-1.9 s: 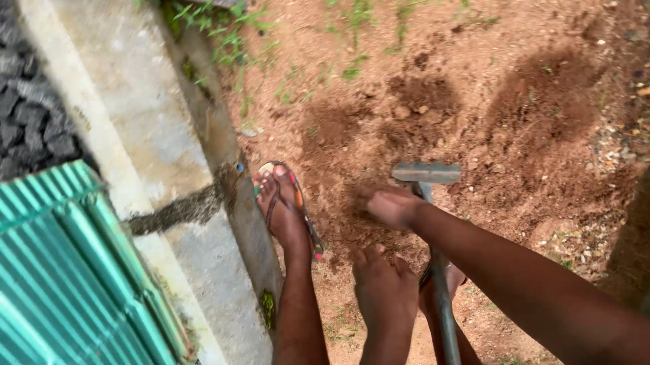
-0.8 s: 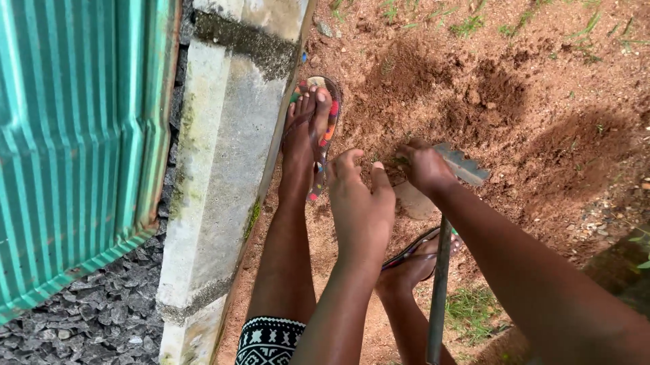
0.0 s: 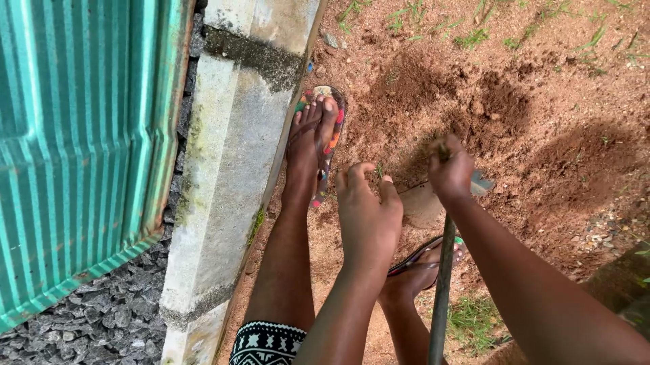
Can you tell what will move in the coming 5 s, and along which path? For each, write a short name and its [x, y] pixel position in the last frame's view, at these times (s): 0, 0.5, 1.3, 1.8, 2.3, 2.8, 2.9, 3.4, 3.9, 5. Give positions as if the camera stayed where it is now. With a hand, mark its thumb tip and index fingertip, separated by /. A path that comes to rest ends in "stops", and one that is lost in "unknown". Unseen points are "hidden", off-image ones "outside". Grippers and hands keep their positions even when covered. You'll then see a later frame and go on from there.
metal hand hoe with rake head: [451, 215] [451, 215] [451, 215] [451, 215] [451, 215] [451, 215] [451, 215] [451, 215] [567, 137] outside
small clump of weeds with soil: [437, 152] [397, 177] [418, 155] [460, 173] [503, 318] hidden hidden hidden hidden hidden
left hand: [388, 180]/[370, 167] [387, 180]/[373, 174] [393, 176]/[378, 168] [433, 200]/[418, 188] [517, 309]/[502, 280] [532, 333]/[519, 293] [528, 323]/[511, 287] [499, 227]/[470, 175] [482, 147]/[440, 96] outside
right hand: [435, 151]/[432, 150] [392, 179]/[399, 177] [408, 154]/[416, 156] [455, 170]/[455, 171] [503, 307]/[504, 309] [512, 306]/[508, 309] [529, 276]/[544, 269] [465, 206]/[501, 206] [537, 158]/[529, 173] outside

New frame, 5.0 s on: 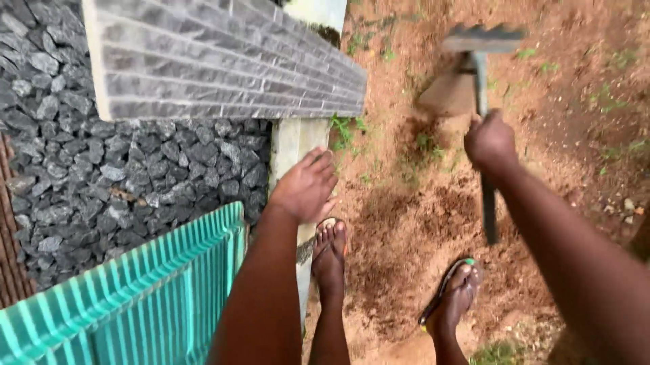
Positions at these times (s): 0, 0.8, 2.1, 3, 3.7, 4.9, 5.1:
metal hand hoe with rake head: [481, 101] [617, 91] [517, 106] [647, 164] [631, 161] [479, 271] [479, 271]
right hand: [470, 129]/[479, 134] [575, 124]/[581, 120] [510, 142]/[521, 137] [598, 181]/[605, 185] [596, 176]/[602, 182] [497, 222]/[514, 217] [512, 179]/[533, 162]

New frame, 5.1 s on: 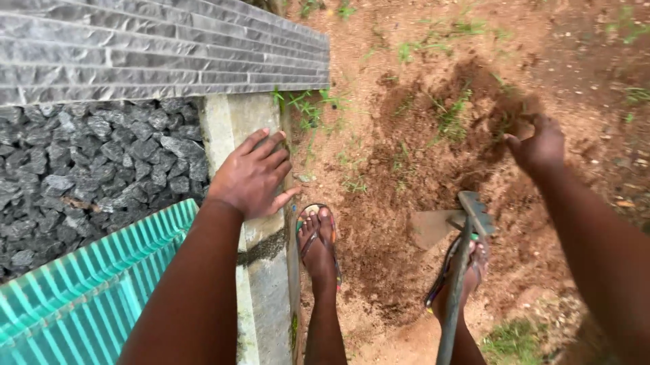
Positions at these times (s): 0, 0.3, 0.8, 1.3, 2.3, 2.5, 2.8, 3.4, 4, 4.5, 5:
bunch of green grass weeds: [505, 124] [507, 130] [507, 122] [513, 126] [512, 112] [512, 114] [524, 114] [504, 89] [512, 85] [521, 81] [455, 120]
right hand: [505, 138]/[528, 114] [503, 132]/[506, 133] [496, 140]/[499, 138] [506, 121]/[501, 126] [502, 126]/[513, 123] [511, 132]/[516, 131] [535, 116]/[538, 123] [506, 94]/[514, 97] [499, 96]/[516, 110] [517, 79]/[520, 82] [460, 104]/[457, 110]

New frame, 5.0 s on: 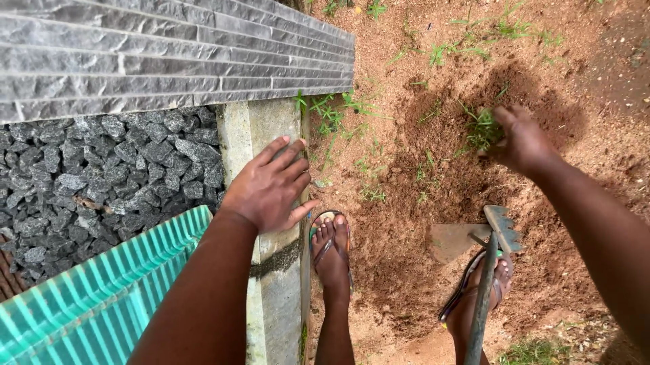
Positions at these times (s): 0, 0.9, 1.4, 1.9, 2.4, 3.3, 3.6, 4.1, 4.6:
bunch of green grass weeds: [490, 126] [528, 170] [499, 150] [479, 150] [480, 149] [555, 119] [490, 105] [485, 98] [495, 116]
right hand: [497, 108]/[493, 115] [521, 169]/[524, 168] [483, 158]/[502, 157] [460, 153]/[479, 159] [478, 168]/[486, 167] [540, 118]/[551, 107] [480, 113]/[477, 111] [472, 113]/[488, 105] [485, 123]/[489, 118]

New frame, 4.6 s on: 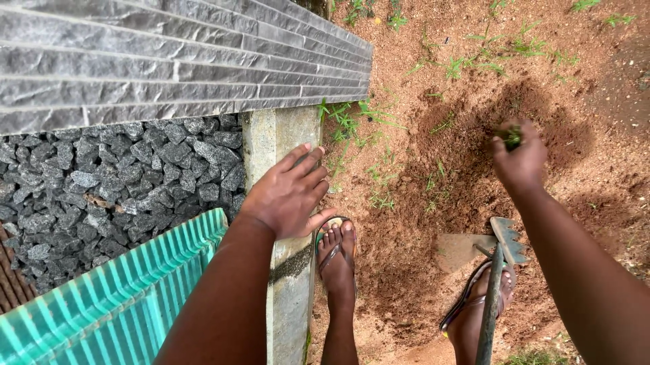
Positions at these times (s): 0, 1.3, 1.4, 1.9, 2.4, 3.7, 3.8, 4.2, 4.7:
bunch of green grass weeds: [510, 136] [474, 169] [467, 170] [447, 172] [449, 174] [438, 160] [435, 163] [444, 193] [464, 177]
right hand: [500, 142]/[504, 138] [460, 179]/[463, 171] [465, 171]/[464, 165] [441, 183]/[448, 167] [445, 175]/[444, 169] [438, 169]/[438, 160] [430, 173]/[434, 163] [437, 199]/[436, 176] [455, 178]/[463, 179]

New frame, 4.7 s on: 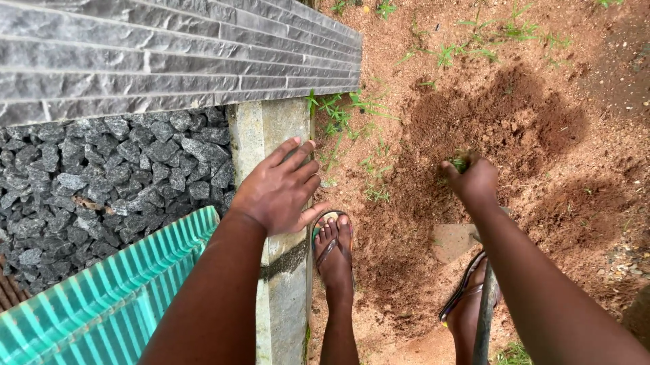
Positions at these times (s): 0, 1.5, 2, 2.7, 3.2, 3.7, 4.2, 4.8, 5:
metal hand hoe with rake head: [490, 272] [490, 272] [490, 272] [490, 272] [490, 272] [490, 272] [490, 272] [532, 279] [537, 270]
bunch of green grass weeds: [457, 164] [382, 189] [424, 174] [393, 164] [501, 221] outside outside hidden hidden
left hand: [331, 209]/[311, 176] [330, 207]/[315, 171] [327, 207]/[312, 172] [338, 209]/[321, 173] [354, 213]/[344, 181] [387, 238]/[395, 216] [380, 260]/[365, 249] [331, 265]/[335, 249] [318, 236]/[325, 219]
right hand: [448, 165]/[457, 166] [385, 194]/[388, 188] [426, 171]/[435, 170] [379, 166]/[387, 164] [498, 213]/[498, 212] outside [522, 326]/[543, 311] [506, 293]/[502, 292] [517, 290]/[512, 292]

